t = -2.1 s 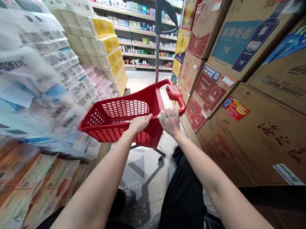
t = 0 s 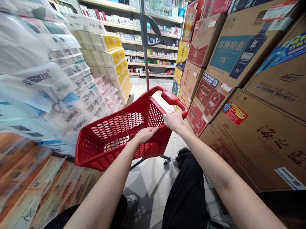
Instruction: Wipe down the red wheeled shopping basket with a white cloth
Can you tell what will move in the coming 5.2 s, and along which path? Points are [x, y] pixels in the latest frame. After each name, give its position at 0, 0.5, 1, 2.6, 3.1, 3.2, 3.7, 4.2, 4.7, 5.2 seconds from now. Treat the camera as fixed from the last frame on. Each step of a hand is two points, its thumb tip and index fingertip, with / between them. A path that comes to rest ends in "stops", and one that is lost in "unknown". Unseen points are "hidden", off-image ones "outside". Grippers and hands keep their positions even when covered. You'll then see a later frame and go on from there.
red wheeled shopping basket: [131, 131] [125, 134] [123, 133] [131, 130] [129, 130] [129, 130] [128, 129] [129, 129] [129, 130] [131, 128]
white cloth: [166, 116] [159, 112] [147, 105] [162, 122] [160, 123] [154, 127] [154, 127] [149, 129] [160, 123] [159, 122]
right hand: [164, 115]/[169, 116] [161, 116]/[162, 109] [150, 106]/[151, 103] [164, 124]/[160, 119] [161, 125]/[157, 122] [152, 131]/[152, 123] [158, 128]/[159, 123] [153, 129]/[155, 126] [163, 124]/[164, 120] [161, 123]/[163, 119]

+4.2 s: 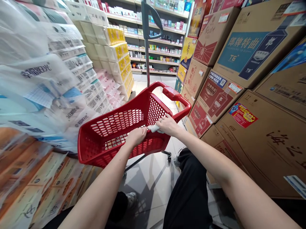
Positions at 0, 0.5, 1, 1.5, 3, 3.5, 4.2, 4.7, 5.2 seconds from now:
red wheeled shopping basket: [132, 127] [133, 128] [135, 126] [138, 127] hidden [142, 123] [144, 123] stops
white cloth: [154, 128] [165, 122] [164, 121] [152, 132] [173, 114] [165, 121] [155, 127] [153, 129] [157, 126]
left hand: [147, 128]/[145, 134] [147, 130]/[146, 133] [138, 133]/[134, 143] [143, 137]/[141, 139] unknown
right hand: [158, 128]/[160, 126] [168, 123]/[170, 119] [166, 122]/[168, 119] [157, 129]/[157, 129] [175, 115]/[176, 113] [166, 121]/[168, 119] [157, 128]/[160, 125] [156, 129]/[156, 125] [161, 131]/[157, 126]

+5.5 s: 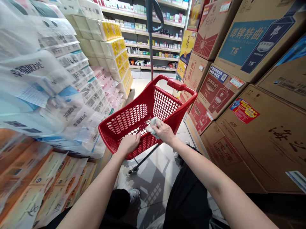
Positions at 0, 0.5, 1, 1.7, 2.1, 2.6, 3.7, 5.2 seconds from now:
white cloth: [153, 127] [171, 116] [152, 131] [180, 123] [166, 129] [177, 126] [149, 131] [149, 130]
left hand: [140, 136]/[139, 139] [138, 137]/[136, 141] [140, 136]/[138, 142] [141, 136]/[139, 140] [143, 134]/[139, 143] [144, 133]/[141, 140] [141, 133]/[139, 140] [141, 137]/[137, 147]
right hand: [154, 129]/[154, 128] [172, 116]/[172, 115] [155, 129]/[156, 128] [180, 125]/[179, 121] [165, 133]/[163, 131] [179, 122]/[178, 121] [150, 132]/[153, 127] [149, 129]/[153, 127]

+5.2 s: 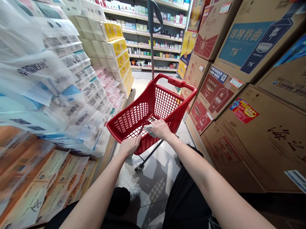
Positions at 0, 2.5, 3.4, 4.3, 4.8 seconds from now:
white cloth: [149, 128] [157, 140] [158, 134] [146, 130] [165, 117]
right hand: [149, 127]/[153, 126] [159, 139]/[156, 135] [160, 132]/[157, 130] [143, 130]/[147, 130] [162, 117]/[164, 115]

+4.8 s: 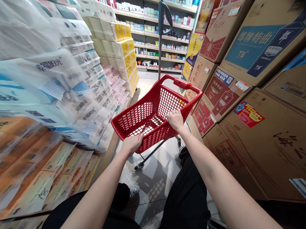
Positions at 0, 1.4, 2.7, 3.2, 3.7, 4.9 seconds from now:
red wheeled shopping basket: [154, 117] [155, 113] [154, 112] [153, 111] [152, 112] [149, 113]
white cloth: [169, 116] [154, 127] [165, 125] [165, 123] hidden [168, 132]
left hand: [143, 133]/[140, 142] [144, 136]/[141, 139] [157, 134]/[153, 139] [157, 133]/[153, 139] [160, 134]/[156, 140] [149, 137]/[147, 141]
right hand: [166, 116]/[168, 115] [152, 127]/[154, 126] [176, 122]/[171, 123] [165, 123]/[169, 121] unknown

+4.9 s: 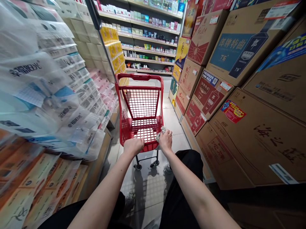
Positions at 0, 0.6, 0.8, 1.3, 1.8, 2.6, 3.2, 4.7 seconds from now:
white cloth: [161, 134] [162, 131] [161, 135] [163, 127] [168, 129] [158, 134] [155, 134] [150, 144]
right hand: [163, 132]/[165, 131] [164, 129]/[165, 128] [164, 132]/[166, 130] [163, 125]/[166, 125] [167, 127]/[169, 125] [156, 138]/[158, 136] [155, 137]/[155, 136] [151, 143]/[152, 142]

